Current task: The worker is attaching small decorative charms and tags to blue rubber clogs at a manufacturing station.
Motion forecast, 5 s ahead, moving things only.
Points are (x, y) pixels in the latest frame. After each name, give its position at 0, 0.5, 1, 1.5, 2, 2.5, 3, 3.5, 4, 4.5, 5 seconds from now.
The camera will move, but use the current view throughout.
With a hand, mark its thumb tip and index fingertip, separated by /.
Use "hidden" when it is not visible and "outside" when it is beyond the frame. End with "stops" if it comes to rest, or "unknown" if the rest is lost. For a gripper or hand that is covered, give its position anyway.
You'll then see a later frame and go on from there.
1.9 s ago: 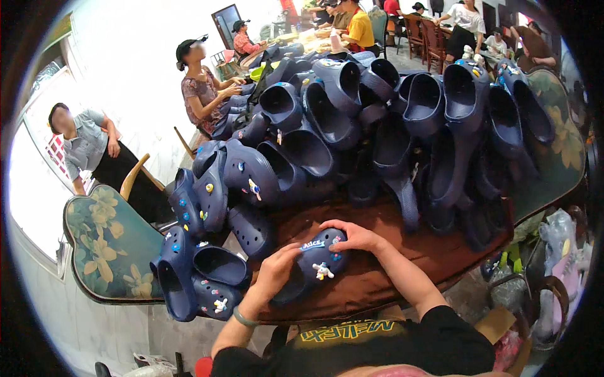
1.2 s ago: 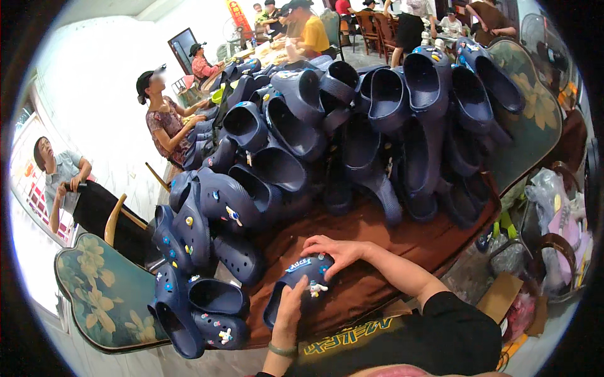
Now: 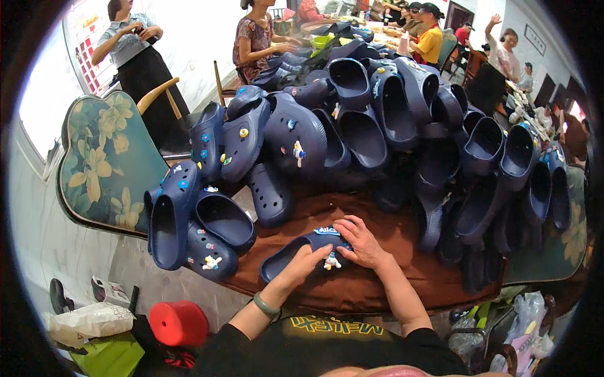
blue Alice name tag charm: (327, 231) (326, 231) (320, 231) (319, 230) (318, 229) (314, 225) (343, 195) (350, 215) hidden hidden hidden
white bunny charm with blue hat: (332, 261) (331, 261) (329, 262) (329, 261) (330, 263) (329, 263) (320, 259) (316, 255) (325, 260) (328, 259) (331, 261)
left hand: (330, 247)/(335, 242) (330, 248)/(335, 244) (328, 248)/(329, 244) (328, 248)/(331, 244) (329, 251)/(332, 245) (326, 251)/(329, 244) (318, 248)/(321, 242) (310, 234)/(322, 234) (315, 243)/(330, 242) (317, 247)/(326, 238) (326, 246)/(338, 248)
right hand: (338, 249)/(336, 226) (340, 239)/(338, 224) (328, 233)/(326, 225) (327, 230)/(327, 225) (323, 230)/(324, 229) (315, 226)/(319, 227) (345, 196)/(342, 192) (345, 213)/(346, 213) (332, 237)/(332, 226) (336, 237)/(351, 221) (348, 235)/(350, 230)

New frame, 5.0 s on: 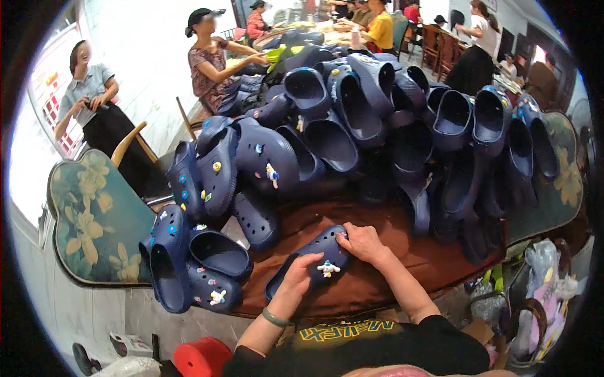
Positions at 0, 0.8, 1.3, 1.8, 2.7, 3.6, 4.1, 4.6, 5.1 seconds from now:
white bunny charm with blue hat: (328, 269) (330, 267) (326, 269) (328, 259) (328, 263) (354, 246) (361, 237) (345, 264) (332, 267)
left hand: (319, 256)/(332, 255) (324, 256)/(332, 251) (317, 251)/(327, 255) (321, 255)/(322, 252) (314, 249)/(318, 255) (320, 255)/(322, 252) (323, 266)/(318, 260) (305, 253)/(321, 263) (331, 273)/(329, 266)
right hand: (339, 239)/(340, 233) (339, 233)/(350, 229) (350, 224)/(351, 223) (342, 248)/(337, 249) (324, 265)/(329, 259) (353, 244)/(357, 240) (364, 235)/(365, 233) (350, 262)/(348, 257) (339, 270)/(340, 261)

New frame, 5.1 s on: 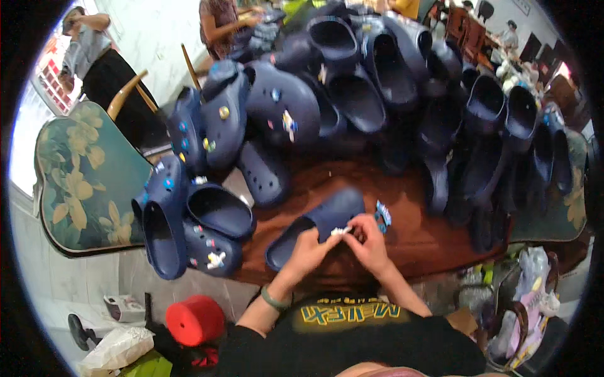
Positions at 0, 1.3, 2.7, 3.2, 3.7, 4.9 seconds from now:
navy clog with Alice and white bunny charms: (316, 227) (314, 223) (321, 235) (317, 239) (312, 241) (316, 232)
blue Alice name tag charm: (383, 212) (383, 212) (388, 202) (349, 208) (331, 218) (328, 210)
white bunny charm with blue hat: (341, 231) (328, 229) (332, 249) (336, 251) (336, 252) (331, 243)
blue flower charm: (382, 227) (382, 227) (382, 227) hidden hidden (365, 211)
left hand: (339, 237)/(336, 229) (334, 233)/(331, 227) (325, 229)/(328, 227) (334, 239)/(341, 229) (333, 239)/(340, 229) (326, 229)/(332, 218)
right hand: (348, 235)/(350, 225) (342, 236)/(335, 227) (392, 210)/(393, 203) (361, 212)/(361, 205) (347, 229)/(339, 222) (364, 216)/(366, 207)

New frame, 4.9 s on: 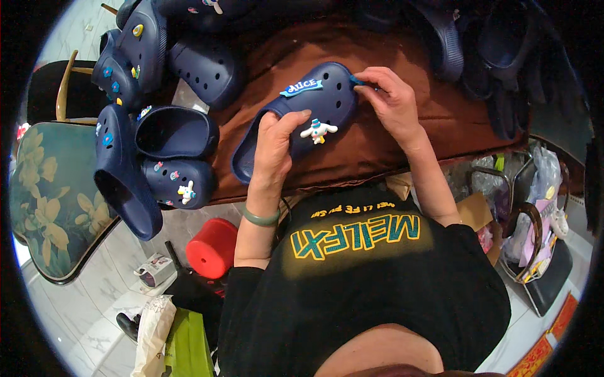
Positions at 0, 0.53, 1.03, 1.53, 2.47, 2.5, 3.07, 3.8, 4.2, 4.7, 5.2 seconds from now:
navy clog with Alice and white bunny charms: (295, 120) (293, 114) (293, 119) (298, 117) (294, 117) (294, 118) (286, 138) (286, 138) (286, 138) (290, 111) (294, 121)
blue Alice name tag charm: (302, 88) (299, 81) (302, 89) (308, 94) (300, 88) (300, 88) (305, 88) (305, 88) (305, 88) (299, 74) (306, 89)
white bunny charm with blue hat: (318, 131) (318, 127) (322, 132) (325, 136) (319, 129) (319, 129) (313, 149) (313, 149) (313, 149) (319, 117) (325, 129)
blue flower charm: (357, 81) (336, 98) (338, 105) (338, 104) (339, 103) (339, 103) (337, 122) (337, 122) (337, 122) (339, 90) (338, 96)
small blue and pink charm: (374, 83) (374, 83) (374, 83) hidden hidden hidden (384, 96) (381, 98) (382, 89) (322, 59) (321, 66)
left hand: (307, 113)/(313, 97) (303, 113)/(320, 107) (319, 120)/(327, 106) (322, 126)/(327, 109) (317, 118)/(319, 102) (316, 118)/(317, 102) (333, 154)/(275, 84) unknown
right hand: (358, 88)/(358, 76) (360, 121)/(346, 104) (348, 122)/(341, 109) (342, 109)/(349, 65) (362, 92)/(365, 69) (369, 90)/(371, 70) (383, 100)/(389, 94) (381, 102)/(382, 96) (389, 96)/(387, 88) (337, 65)/(330, 59) (350, 100)/(342, 91)

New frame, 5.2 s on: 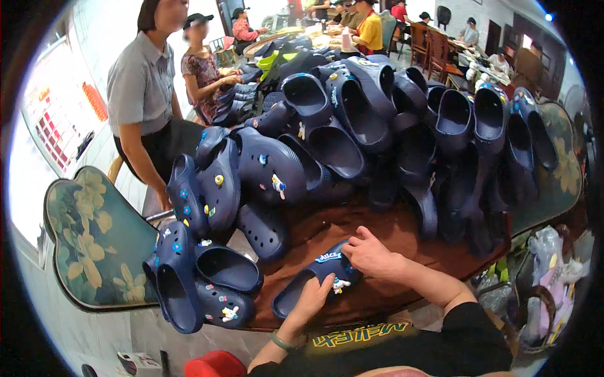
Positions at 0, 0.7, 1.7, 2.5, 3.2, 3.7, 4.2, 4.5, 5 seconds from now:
navy clog with Alice and white bunny charms: (318, 279) (319, 277) (319, 278) (315, 280) (321, 277) (264, 242) (194, 210) (217, 244) (217, 244)
blue Alice name tag charm: (328, 256) (326, 255) (327, 256) (328, 255) (323, 250) (251, 211) hidden hidden hidden
white bunny charm with blue hat: (341, 285) (338, 283) (338, 284) (338, 283) (339, 278) (277, 248) (192, 194) (205, 222) (205, 222)
blue flower charm: (351, 261) (351, 266) (350, 267) (348, 267) (349, 259) (275, 219) (188, 182) (191, 211) (191, 211)
left hand: (332, 276)/(334, 276) (328, 274)/(334, 275) (330, 274)/(337, 272) (335, 275)/(338, 279) (344, 290)/(335, 276) (282, 261)/(277, 249) (211, 220)/(184, 215) (220, 236)/(194, 239) (334, 154)/(316, 138)
right hand: (358, 263)/(353, 257) (338, 254)/(338, 246) (342, 254)/(339, 249) (355, 253)/(345, 247) (364, 210)/(350, 223) (359, 216)/(348, 229) (350, 220)/(343, 230) (350, 222)/(344, 231) (345, 226)/(341, 232)

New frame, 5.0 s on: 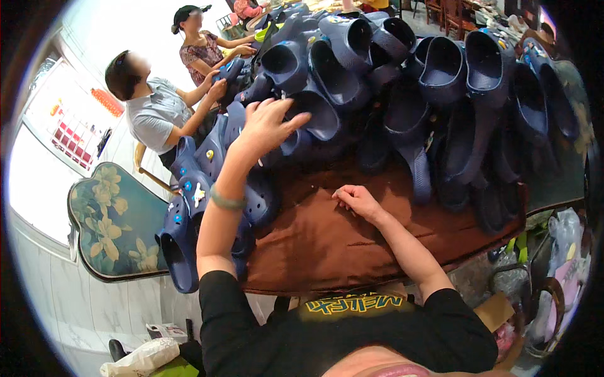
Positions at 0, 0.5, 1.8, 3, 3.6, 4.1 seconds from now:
navy clog with round yellow charm: (348, 41) (346, 38) (316, 235) (316, 236) (321, 236) (320, 239)
white and blue character charm: hidden hidden (305, 222) (304, 220) (318, 214) (317, 221)
small pink and light blue charm: hidden hidden (322, 208) (325, 207) (339, 199) hidden
left hand: (306, 118)/(290, 104) (345, 41)/(325, 26) (307, 253)/(313, 250) (318, 241)/(323, 230) (330, 231)/(336, 220) (330, 234)/(333, 226)
right hand: (337, 191)/(334, 197) (334, 196)/(331, 201) (337, 226)/(327, 205) (344, 198)/(340, 189) (334, 198)/(339, 196) (313, 223)/(313, 219)

